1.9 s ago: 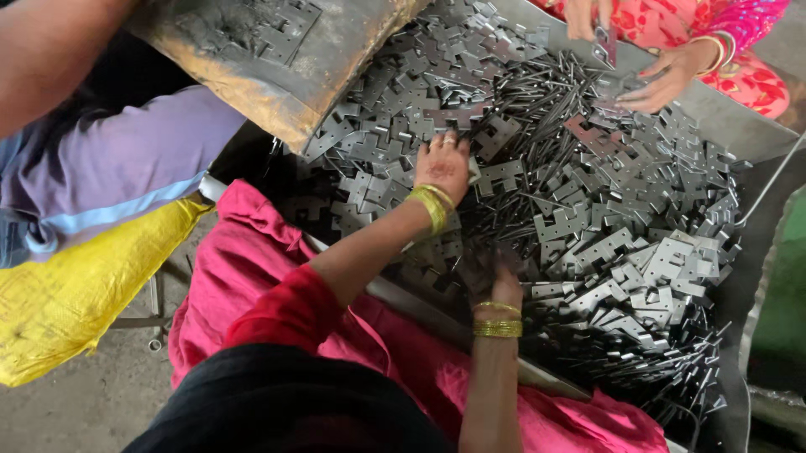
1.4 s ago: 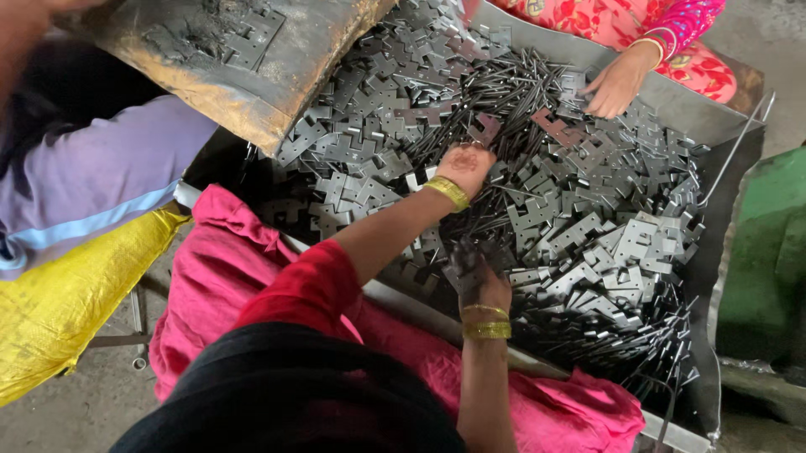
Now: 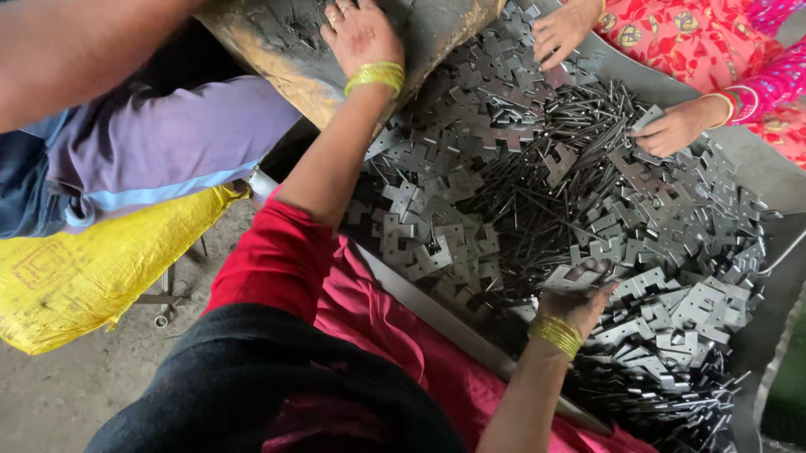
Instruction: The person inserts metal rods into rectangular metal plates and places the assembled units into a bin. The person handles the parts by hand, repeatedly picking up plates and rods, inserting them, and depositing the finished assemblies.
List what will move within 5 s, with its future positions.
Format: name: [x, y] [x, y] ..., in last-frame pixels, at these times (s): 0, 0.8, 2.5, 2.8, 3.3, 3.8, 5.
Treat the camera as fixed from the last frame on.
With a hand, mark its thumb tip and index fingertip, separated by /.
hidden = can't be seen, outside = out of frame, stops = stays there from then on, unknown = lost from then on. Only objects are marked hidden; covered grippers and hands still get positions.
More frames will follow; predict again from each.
notched metal hinge plate: [578, 277] [559, 217] hidden [306, 20] stops
notched metal hinge plate: hidden hidden hidden hidden [572, 224] [418, 196] [425, 94]
right hand: [618, 279]/[598, 265] [542, 205]/[549, 210] [502, 242]/[535, 241] [511, 247]/[533, 239] [565, 215]/[560, 210] [536, 210]/[548, 208] [507, 250]/[523, 248]

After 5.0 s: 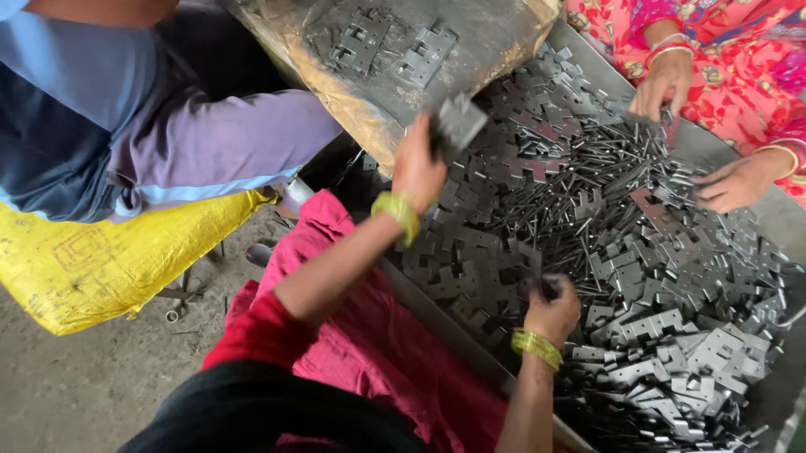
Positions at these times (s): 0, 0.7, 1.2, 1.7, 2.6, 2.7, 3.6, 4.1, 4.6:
notched metal hinge plate: hidden [561, 292] [556, 309] [552, 324] [458, 227] [458, 223] [457, 100] [456, 29] hidden
notched metal hinge plate: hidden hidden hidden hidden [509, 240] [514, 227] [549, 260] [518, 267] [502, 287]
left hand: [443, 145]/[431, 109] [439, 270]/[443, 246] [437, 290]/[448, 264] [461, 180]/[460, 174] [446, 237]/[441, 216] [446, 238]/[443, 216] [464, 16]/[459, 2] [456, 162]/[454, 169] [514, 220]/[499, 215]
right hand: [524, 278]/[540, 279] [568, 294]/[577, 286] [512, 233]/[529, 246] [577, 315]/[572, 306] [502, 246]/[524, 258] [506, 234]/[518, 240] [557, 256]/[561, 252] [514, 259]/[508, 256] [534, 280]/[522, 267]

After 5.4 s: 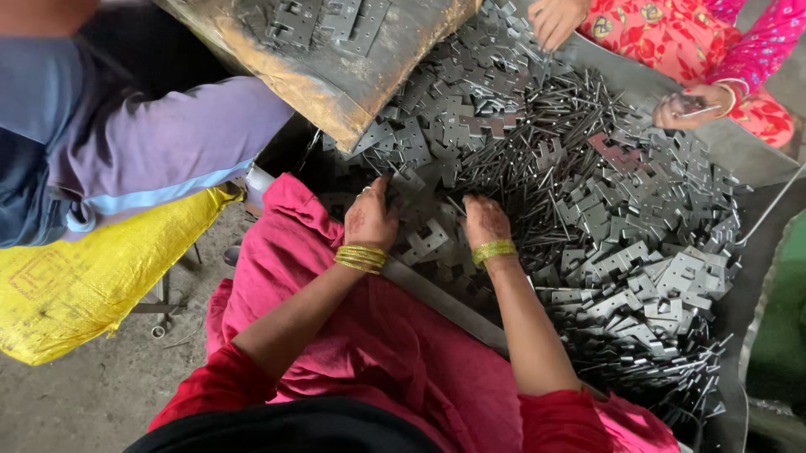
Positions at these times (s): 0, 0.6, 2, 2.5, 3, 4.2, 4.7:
notched metal hinge plate: hidden hidden [496, 239] [470, 222] [441, 205] hidden [329, 22]
left hand: [396, 206]/[387, 179] [400, 203]/[390, 179] [467, 160]/[459, 166] [455, 232]/[450, 209] [438, 215]/[425, 187] unknown
right hand: [468, 213]/[474, 205] [491, 240]/[530, 233] [494, 239]/[492, 232] [472, 223]/[468, 221] [511, 278]/[533, 264] [527, 252]/[542, 263] [581, 246]/[577, 244]

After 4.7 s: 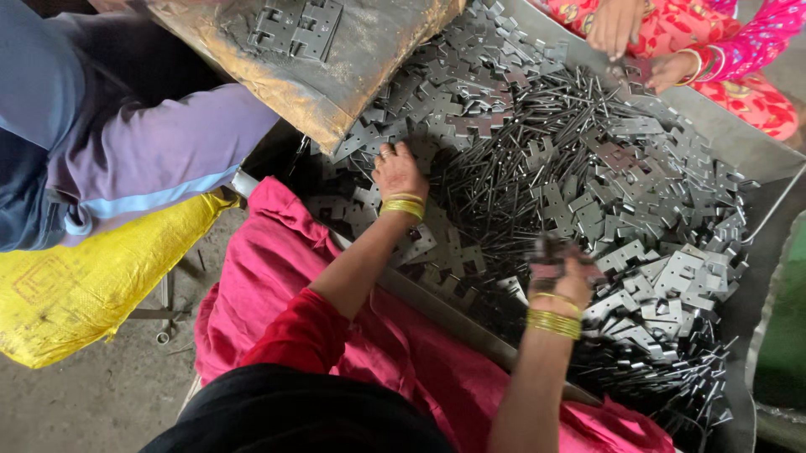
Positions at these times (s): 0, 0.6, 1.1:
notched metal hinge plate: [554, 260] [490, 235] [421, 216]
left hand: [410, 169]/[397, 146] [468, 224]/[464, 203] [406, 222]/[406, 201]
right hand: [577, 246]/[574, 244] [506, 226]/[485, 218] [542, 215]/[572, 210]

